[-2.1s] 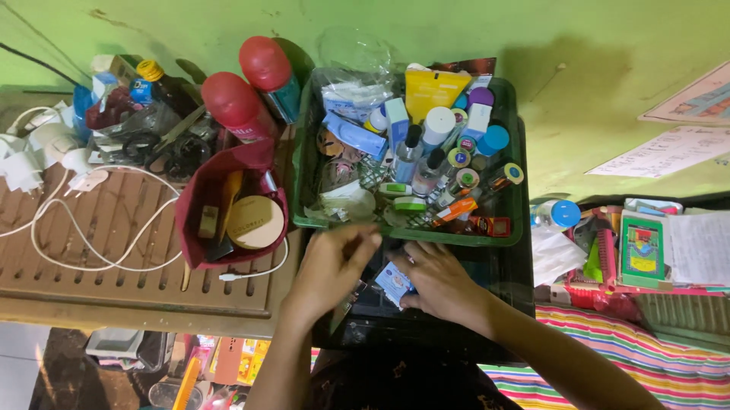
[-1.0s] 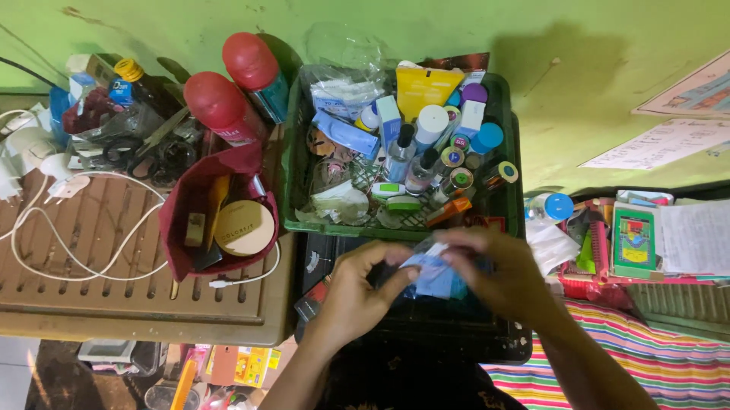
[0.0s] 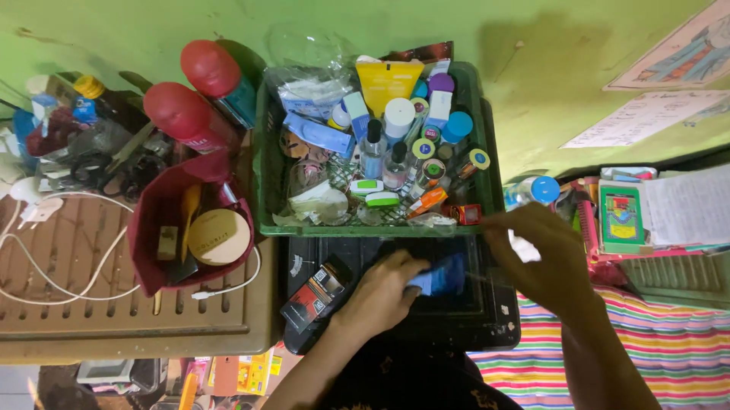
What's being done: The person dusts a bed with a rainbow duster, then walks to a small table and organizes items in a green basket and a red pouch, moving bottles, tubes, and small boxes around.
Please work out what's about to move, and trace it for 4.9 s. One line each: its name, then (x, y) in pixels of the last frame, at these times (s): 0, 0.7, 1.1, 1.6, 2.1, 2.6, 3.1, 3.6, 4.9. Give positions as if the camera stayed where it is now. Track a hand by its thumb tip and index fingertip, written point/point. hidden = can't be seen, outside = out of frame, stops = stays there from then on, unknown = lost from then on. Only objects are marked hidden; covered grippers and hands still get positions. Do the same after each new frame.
blue packet: (438, 278) (396, 184) (383, 186) (382, 183) (375, 185) (368, 183) (363, 187) (307, 127) (268, 110)
small black item: hidden hidden hidden hidden hidden (328, 218) (258, 277) (254, 275) (236, 298)
left hand: (414, 294)/(425, 264) (353, 187)/(355, 173) (370, 202)/(358, 174) (371, 219)/(370, 195) (388, 212)/(376, 197) (342, 207)/(342, 197) (277, 254)/(275, 246) (273, 253)/(272, 244) (256, 274)/(254, 267)
right hand: (489, 232)/(486, 220) (431, 184)/(427, 170) (409, 187)/(402, 177) (413, 199)/(396, 179) (398, 191)/(395, 182) (395, 186)/(403, 171) (384, 190)/(387, 177) (330, 103)/(329, 99) (291, 104)/(281, 91)

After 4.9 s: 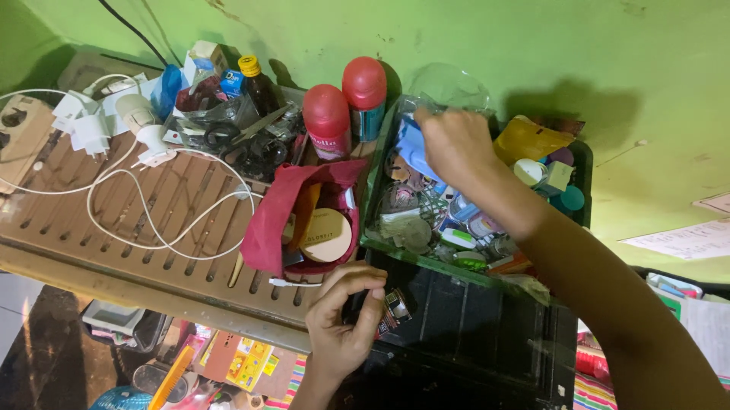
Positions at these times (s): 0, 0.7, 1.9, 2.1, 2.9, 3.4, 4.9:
red fabric pouch: (302, 219) (302, 219) (302, 219) (302, 219) (302, 219) (302, 219) (312, 256)
round beige powder compact: (325, 235) (325, 235) (325, 235) (325, 235) (325, 235) (325, 235) (353, 248)
slim yellow tube: (305, 211) (305, 211) (305, 211) (305, 211) (305, 211) (305, 211) (331, 230)
white paper packets: (406, 229) (406, 229) (457, 227) (469, 235) hidden hidden hidden
small black item: (355, 305) (351, 307) (372, 298) (381, 296) (417, 284) (440, 276) hidden
left hand: (378, 288)/(380, 281) (373, 290)/(374, 281) (399, 280)/(395, 263) (439, 252)/(424, 225) (489, 267)/(501, 262) (458, 274)/(453, 247) (253, 284)/(265, 258)
right hand: (430, 140)/(424, 126) (417, 154)/(411, 136) (463, 227)/(470, 213) (481, 238)/(482, 222) (516, 239)/(499, 216) (473, 241)/(479, 230) (437, 254)/(440, 247)

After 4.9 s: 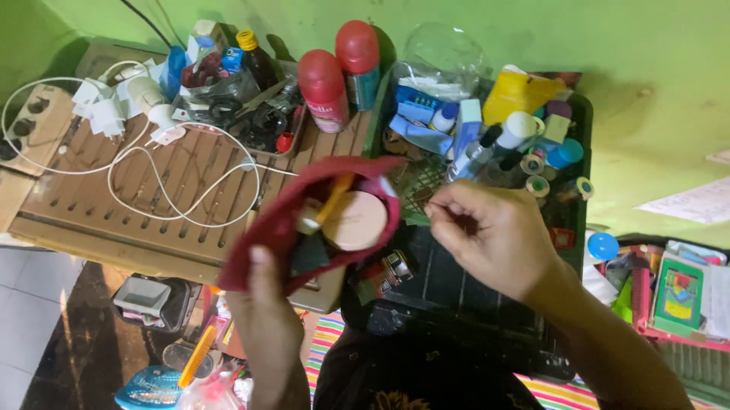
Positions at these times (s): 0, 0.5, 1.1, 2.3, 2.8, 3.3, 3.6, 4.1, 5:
red fabric pouch: (314, 225) (403, 279) (517, 301) (614, 256) stops
round beige powder compact: (355, 220) (449, 300) (509, 321) (513, 297) (498, 279) (549, 317) (501, 281) (498, 296) (519, 293)
slim yellow tube: (332, 200) (428, 265) (502, 292) (571, 251) (588, 242) (546, 277) (486, 245) (483, 261) (504, 259)
left hand: (257, 250)/(269, 228) (317, 272)/(344, 249) (473, 302)/(466, 273) (519, 309)/(509, 294) (530, 293)/(508, 270) (560, 320)/(560, 281) (533, 300)/(501, 263) (521, 316)/(484, 277) (547, 308)/(523, 272)
right hand: (433, 217)/(436, 211) (535, 302)/(549, 233) (567, 296)/(578, 272) (619, 251)/(623, 240) (639, 239)/(647, 227) (592, 276)/(590, 261) (528, 290)/(518, 268) (473, 318)/(466, 282) (542, 272)/(543, 260)

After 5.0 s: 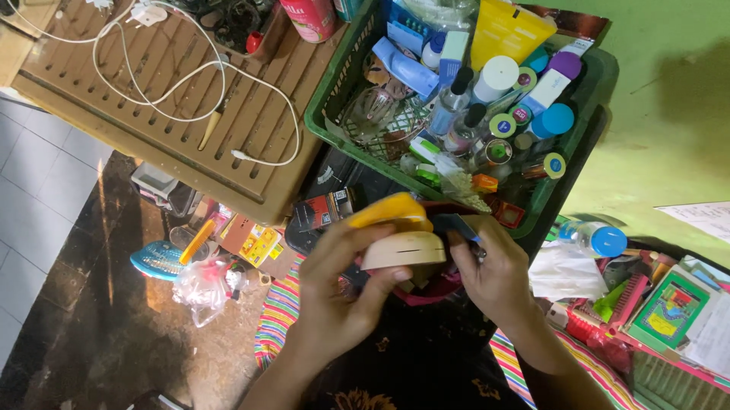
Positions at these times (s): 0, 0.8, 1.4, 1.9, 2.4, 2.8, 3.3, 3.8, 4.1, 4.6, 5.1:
round beige powder compact: (403, 251) (403, 242) (390, 243) (365, 225) (393, 283) (337, 263) (315, 265) (358, 331) (370, 343) (315, 320) (307, 301)
slim yellow tube: (390, 212) (392, 211) (377, 192) (389, 255) (405, 324) (360, 299) (343, 301) (400, 334) (413, 341) (355, 327) (346, 315)
blue cosmetic tube: (459, 227) (453, 222) (480, 225) (500, 245) (454, 221) (367, 191) (355, 191) (377, 247) (384, 260) (310, 234) (306, 216)
slim red and white barcode box: hidden hidden (473, 268) (523, 299) (473, 302) (392, 246) (367, 259) (416, 286) (426, 296) (360, 279) (352, 264)
left hand: (405, 269)/(388, 228) (409, 254)/(398, 222) (391, 242)/(383, 210) (346, 214)/(372, 197) (365, 277)/(422, 254) (319, 275)/(394, 244) (300, 272)/(372, 260) (338, 371)/(389, 322) (357, 390)/(396, 334) (297, 362)/(346, 313) (290, 335)/(349, 292)
right hand: (450, 236)/(455, 224) (451, 232)/(460, 216) (496, 230)/(500, 207) (538, 235)/(527, 206) (469, 236)/(454, 203) (465, 197)/(461, 172) (431, 325)/(421, 316) (433, 320)/(421, 315) (430, 315)/(417, 310) (411, 266)/(405, 238) (387, 266)/(391, 241)

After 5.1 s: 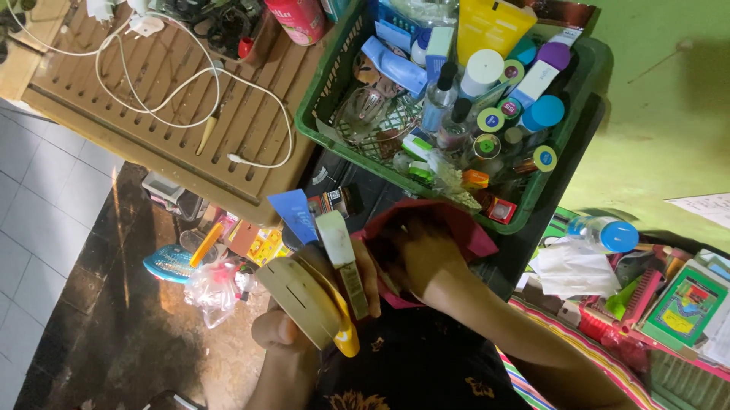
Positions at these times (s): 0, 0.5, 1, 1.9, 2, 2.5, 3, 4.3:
round beige powder compact: (299, 301) (273, 295) (276, 293) (273, 296) (270, 295) (274, 296) (280, 295) (290, 297)
slim yellow tube: (339, 313) (320, 313) (323, 311) (320, 312) (319, 311) (321, 312) (326, 313) (334, 314)
blue cosmetic tube: (295, 216) (265, 210) (268, 208) (263, 213) (260, 213) (263, 213) (272, 213) (280, 213)
slim red and white barcode box: (343, 262) (316, 255) (319, 254) (314, 256) (311, 255) (315, 255) (324, 256) (332, 257)
left hand: (282, 334)/(342, 290) (253, 323)/(325, 244) (257, 318)/(323, 243) (252, 322)/(317, 251) (251, 321)/(318, 247) (255, 321)/(321, 247) (262, 321)/(323, 255) (275, 328)/(339, 251)
right hand: (388, 262)/(391, 236) (439, 239)/(448, 211) (435, 240)/(439, 213) (434, 249)/(435, 223) (439, 248)/(442, 220) (458, 236)/(481, 187) (433, 239)/(428, 223) (383, 272)/(377, 257)

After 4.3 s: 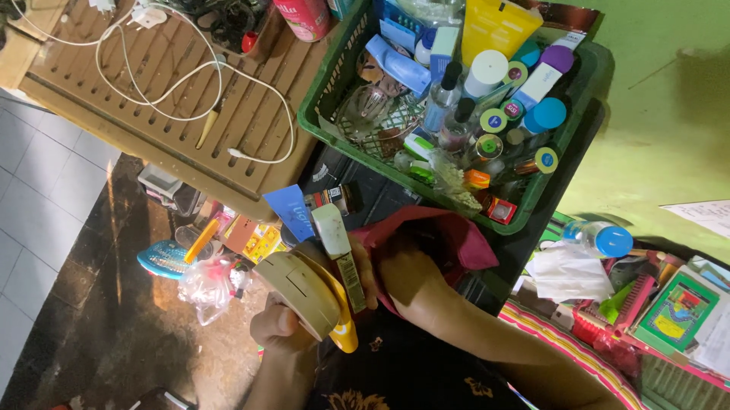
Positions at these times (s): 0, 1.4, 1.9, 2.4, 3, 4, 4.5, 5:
round beige powder compact: (298, 294) (301, 296) (303, 294) (361, 276) (346, 267) (340, 237) (339, 241) (343, 250)
slim yellow tube: (340, 312) (343, 318) (343, 313) (389, 316) (375, 309) (372, 283) stops
blue cosmetic tube: (291, 212) (292, 215) (296, 215) (365, 209) (350, 196) (344, 172) (334, 177) (334, 189)
slim red and white barcode box: (340, 256) (342, 258) (345, 256) (401, 243) (389, 235) (384, 218) (379, 217) (377, 220)
pink lip tint with white cap: hidden (451, 257) (470, 272) (459, 270) (479, 243) (483, 233) (483, 254) hidden
maroon and white lipstick box: hidden (447, 243) (472, 238) (446, 244) (419, 244) (434, 213) hidden hidden
left hand: (283, 323)/(346, 251) (284, 326)/(334, 275) (294, 322)/(346, 258) (358, 291)/(389, 249) (340, 277)/(379, 235) (329, 240)/(376, 206) (334, 249)/(375, 211) (339, 256)/(374, 220)
right hand: (384, 277)/(379, 262) (441, 264)/(463, 204) (503, 242)/(487, 197) (492, 226)/(454, 198) (450, 250)/(462, 211) (480, 248)/(489, 222) (487, 266)/(492, 241) (416, 252)/(421, 225)

